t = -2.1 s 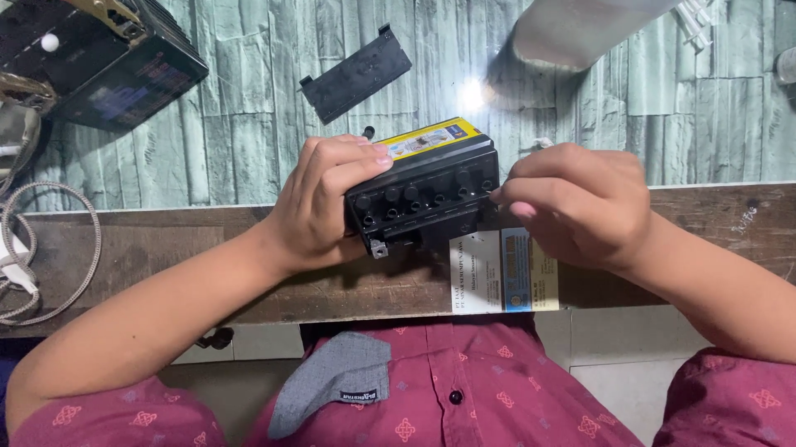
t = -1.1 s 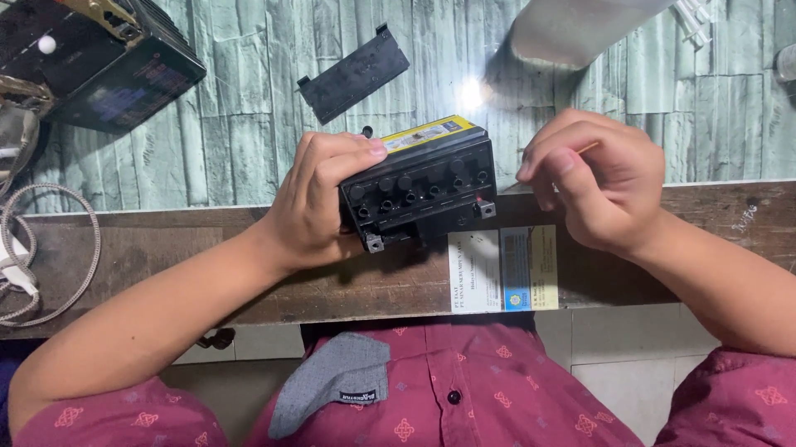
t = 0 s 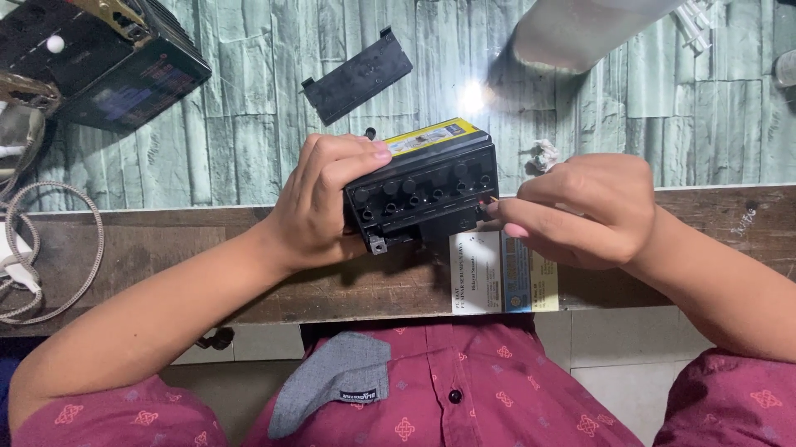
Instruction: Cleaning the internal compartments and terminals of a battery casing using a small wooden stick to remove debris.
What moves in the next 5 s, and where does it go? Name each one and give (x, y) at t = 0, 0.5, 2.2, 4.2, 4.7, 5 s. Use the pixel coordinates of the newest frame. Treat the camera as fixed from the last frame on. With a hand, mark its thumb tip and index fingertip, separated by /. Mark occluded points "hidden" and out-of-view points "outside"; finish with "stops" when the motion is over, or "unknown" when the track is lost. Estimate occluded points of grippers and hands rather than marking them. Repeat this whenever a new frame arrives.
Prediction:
left hand: (403, 248)/(380, 159) (404, 248)/(380, 158) (407, 252)/(388, 152) (413, 248)/(394, 148) (407, 243)/(392, 148) (397, 226)/(382, 145)

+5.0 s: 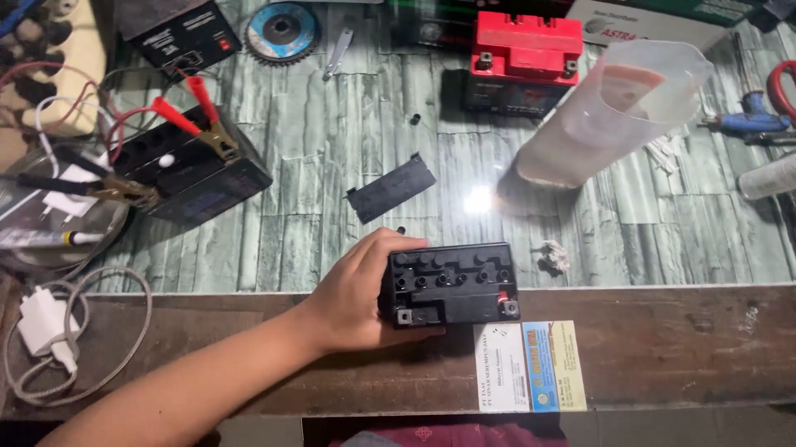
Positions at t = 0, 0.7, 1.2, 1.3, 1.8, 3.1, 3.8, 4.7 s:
small wooden stick: hidden (500, 293) (520, 290) (519, 289) (520, 287) (521, 288) hidden (515, 291)
left hand: (427, 316)/(422, 243) (433, 339)/(432, 245) (434, 347)/(432, 245) (436, 344)/(431, 245) stops

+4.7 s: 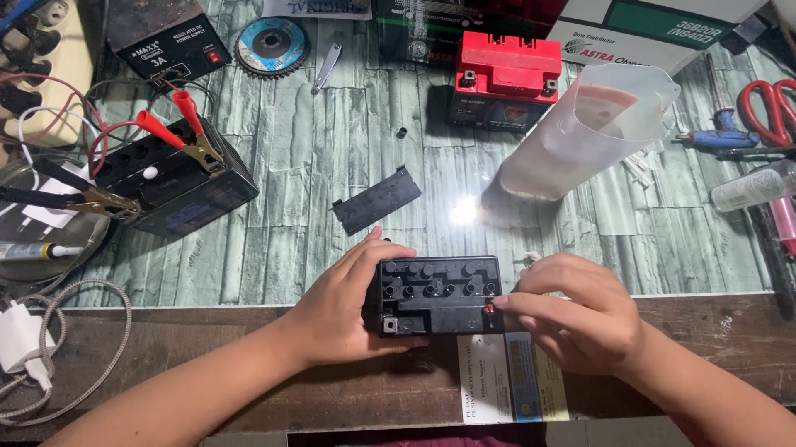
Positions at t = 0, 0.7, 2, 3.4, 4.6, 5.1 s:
small wooden stick: (494, 298) hidden (495, 308) (506, 315) (509, 315) (495, 314)

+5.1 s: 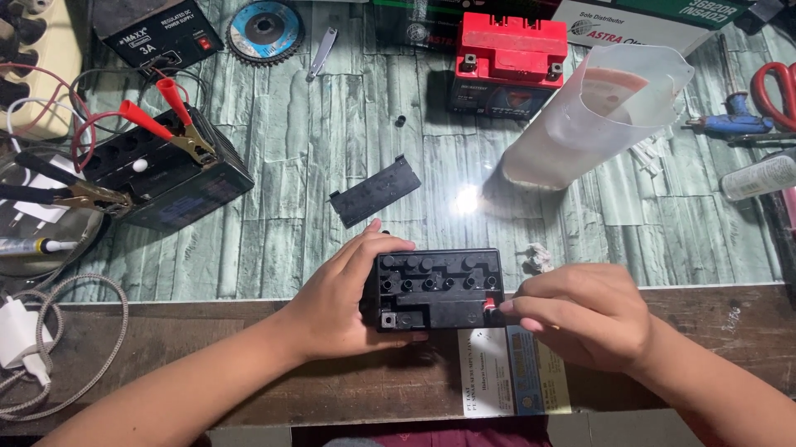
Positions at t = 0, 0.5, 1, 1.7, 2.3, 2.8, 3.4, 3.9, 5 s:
small wooden stick: (496, 309) (497, 310) (495, 310) (496, 308) (496, 299) (499, 303) (497, 313) (512, 310) (518, 301)
right hand: (527, 322)/(515, 303) (528, 324)/(521, 311) (527, 323)/(517, 310) (528, 323)/(519, 311) (525, 313)/(514, 300) (534, 314)/(521, 305) (531, 320)/(519, 310) (535, 321)/(522, 311) (530, 323)/(524, 317)

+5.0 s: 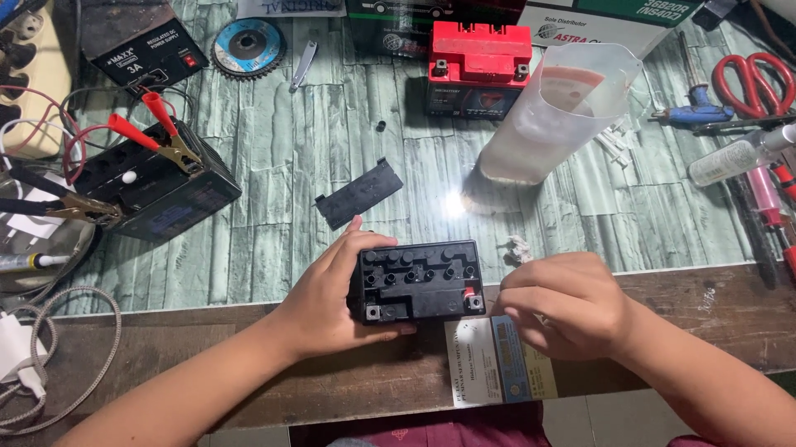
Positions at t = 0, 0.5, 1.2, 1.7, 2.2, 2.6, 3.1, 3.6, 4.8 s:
small wooden stick: (493, 286) (488, 286) (489, 284) (475, 288) hidden hidden hidden hidden (518, 297)
right hand: (504, 305)/(500, 301) (506, 307)/(502, 301) (506, 304)/(499, 297) (498, 304)/(485, 293) (495, 289)/(479, 285) (483, 290)/(471, 290) (487, 283)/(474, 282) (484, 291)/(471, 290) (487, 291)/(476, 290)

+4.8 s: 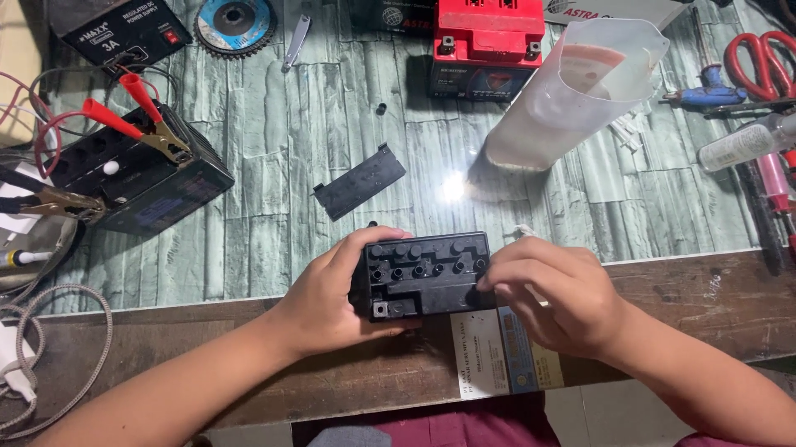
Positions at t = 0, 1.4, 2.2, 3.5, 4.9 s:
small wooden stick: (535, 293) (486, 283) (560, 252) (486, 280) (487, 279)
right hand: (503, 287)/(489, 285) (514, 283)/(499, 280) (541, 251)/(518, 257) (499, 291)/(483, 290) (497, 290)/(490, 287)

